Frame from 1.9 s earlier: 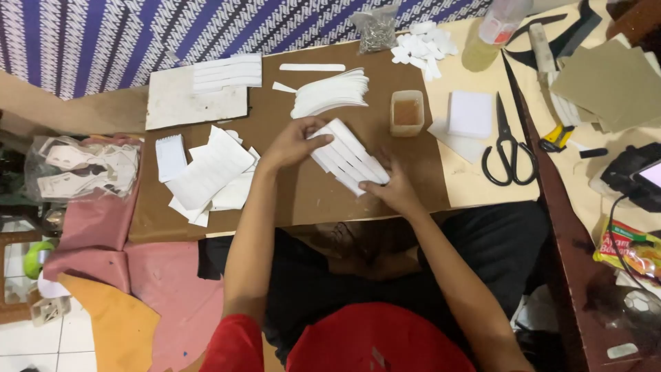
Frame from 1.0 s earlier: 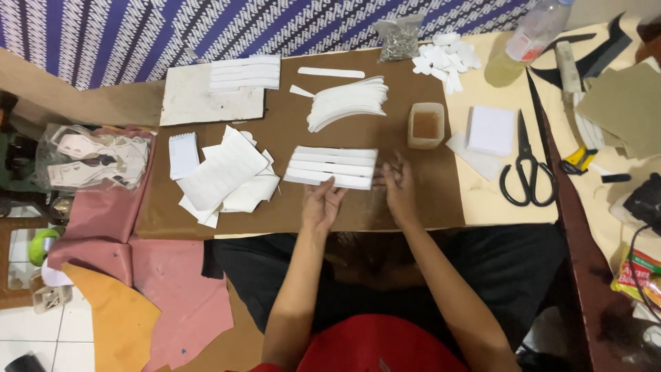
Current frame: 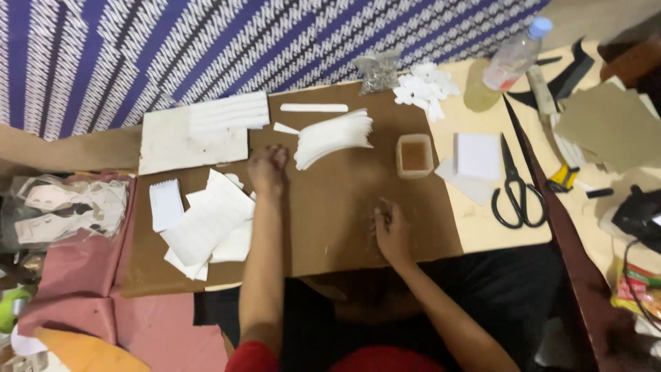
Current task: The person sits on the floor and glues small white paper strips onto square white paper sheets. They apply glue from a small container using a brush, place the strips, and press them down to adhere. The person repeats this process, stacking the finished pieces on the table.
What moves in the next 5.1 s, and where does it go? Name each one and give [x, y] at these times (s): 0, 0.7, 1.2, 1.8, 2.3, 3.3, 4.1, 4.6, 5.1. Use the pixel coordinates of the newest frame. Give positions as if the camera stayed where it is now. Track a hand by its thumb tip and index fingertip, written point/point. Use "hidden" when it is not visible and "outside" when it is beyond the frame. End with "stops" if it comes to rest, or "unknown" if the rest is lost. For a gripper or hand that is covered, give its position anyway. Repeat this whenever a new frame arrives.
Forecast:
white paper square: hidden hidden [490, 159] [401, 240] [410, 233] [399, 220] [391, 228] [397, 236] [350, 218]
white paper square: hidden hidden [487, 156] [396, 232] [405, 225] [394, 214] [387, 223] [396, 232] [455, 207]
left hand: [270, 146]/[265, 145] [389, 211]/[384, 196] [368, 219]/[371, 207] [373, 226]/[374, 219] [376, 230]/[375, 223] [388, 237]/[386, 232] [391, 233]/[393, 243] [390, 226]/[392, 240] [329, 218]/[336, 230]
right hand: [379, 211]/[381, 202] [451, 199]/[472, 183] [459, 167]/[520, 146] [411, 234]/[446, 199] [397, 249]/[421, 223] [402, 241]/[419, 210] [403, 237]/[414, 225] [408, 216]/[422, 204] [474, 199]/[493, 191]

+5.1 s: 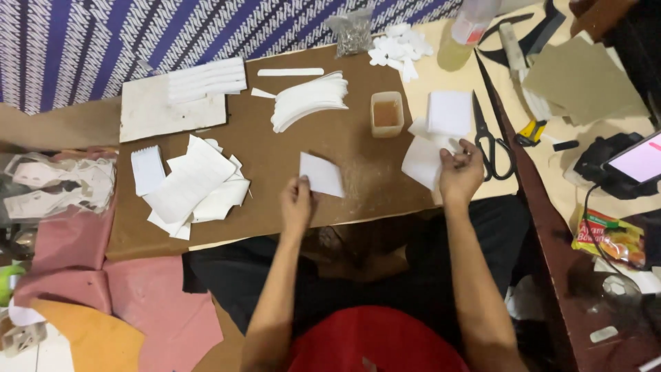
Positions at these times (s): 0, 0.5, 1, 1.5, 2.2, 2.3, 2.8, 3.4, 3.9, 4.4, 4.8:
white paper square: [321, 175] [334, 171] [328, 181] [328, 196] [358, 180] [360, 182] stops
white paper square: [424, 161] [420, 174] [418, 174] [366, 159] [320, 142] stops
left hand: [304, 178]/[312, 189] [323, 177]/[329, 170] [316, 188]/[317, 178] [321, 204]/[322, 198] [351, 184]/[338, 174] [355, 190]/[340, 179] [353, 196]/[340, 186] [359, 197]/[339, 186] [374, 209]/[365, 173] [366, 195]/[364, 170] [366, 195]/[362, 171]
right hand: [443, 153]/[460, 143] [436, 160]/[443, 143] [413, 177]/[430, 147] [380, 145]/[389, 129] [365, 185]/[385, 157] [375, 177]/[392, 152] [368, 123]/[388, 113] [390, 127]/[395, 129] [393, 135]/[401, 136] [381, 173]/[373, 170] [378, 187]/[371, 170]

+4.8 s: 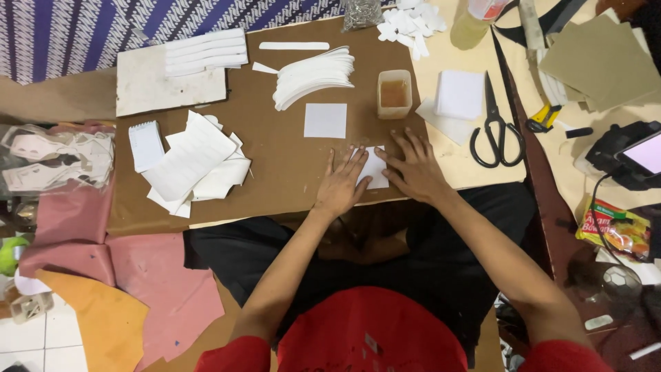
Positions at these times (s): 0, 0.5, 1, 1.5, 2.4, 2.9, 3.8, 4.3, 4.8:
right hand: [383, 170]/[376, 153] [386, 165]/[378, 146] [390, 167]/[378, 155] [394, 184]/[380, 174] [392, 198]/[382, 182] [388, 168]/[375, 149] [391, 194]/[377, 178] [386, 176]/[372, 159] [384, 177]/[374, 160]

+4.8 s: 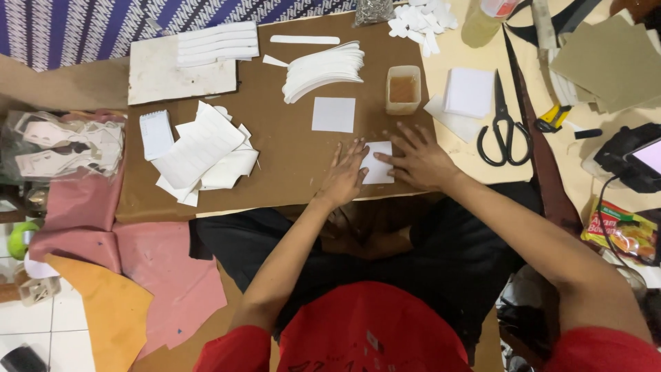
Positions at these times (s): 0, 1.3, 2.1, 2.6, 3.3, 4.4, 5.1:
left hand: [366, 167]/[367, 148] [367, 173]/[365, 150] [337, 162]/[346, 148] [336, 167]/[347, 162] stops
right hand: [389, 173]/[379, 156] [404, 107]/[413, 81] [406, 117]/[417, 105] [364, 177]/[374, 150] [361, 168]/[360, 149] [375, 189]/[367, 169] [366, 201]/[360, 177]

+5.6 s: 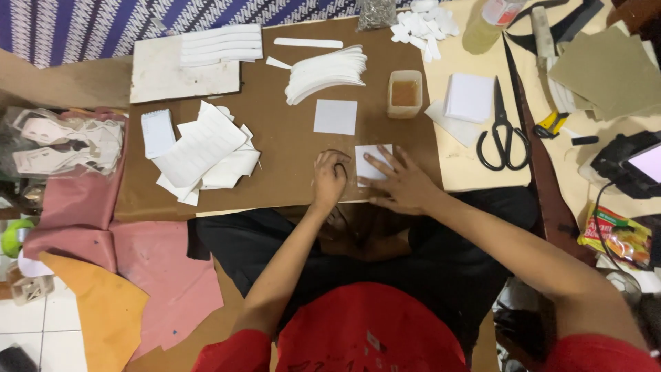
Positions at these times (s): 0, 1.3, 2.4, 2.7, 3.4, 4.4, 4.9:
left hand: [337, 166]/[350, 162] [340, 165]/[351, 161] [339, 164]/[353, 161] [340, 163]/[352, 160] [373, 121]/[375, 97] [404, 119]/[389, 78] [402, 123]/[388, 80]
right hand: [371, 202]/[361, 181] [369, 207]/[387, 183] [363, 207]/[367, 181] [377, 199]/[385, 178] [435, 143]/[438, 113] [423, 134]/[418, 119] [418, 124]/[419, 114]

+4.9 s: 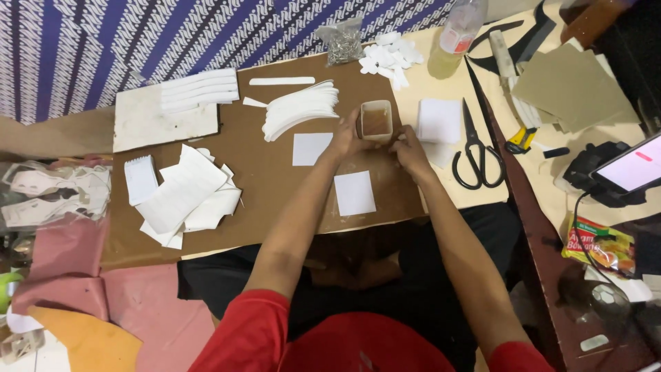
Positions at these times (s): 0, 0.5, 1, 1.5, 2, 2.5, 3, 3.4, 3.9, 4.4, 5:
white paper strip: hidden hidden hidden hidden [325, 136] [353, 201] [364, 205] [367, 178] [372, 169] stops
left hand: [378, 147]/[361, 106] [381, 147]/[361, 105] [323, 129]/[321, 125] [294, 118]/[290, 114] [304, 133]/[308, 133] [350, 207]/[350, 179] [339, 205]/[336, 199] [332, 179]/[333, 174] [337, 172]/[338, 168] [335, 175]/[331, 174] [333, 175]/[330, 178]
right hand: [392, 147]/[392, 137] [398, 156]/[393, 143] [417, 172]/[415, 158] [420, 192]/[426, 170] [468, 178]/[490, 165] [375, 202]/[392, 158] [378, 204]/[379, 174] [384, 183]/[387, 150] [388, 167]/[393, 169] [370, 169]/[385, 157] [370, 171]/[383, 161]

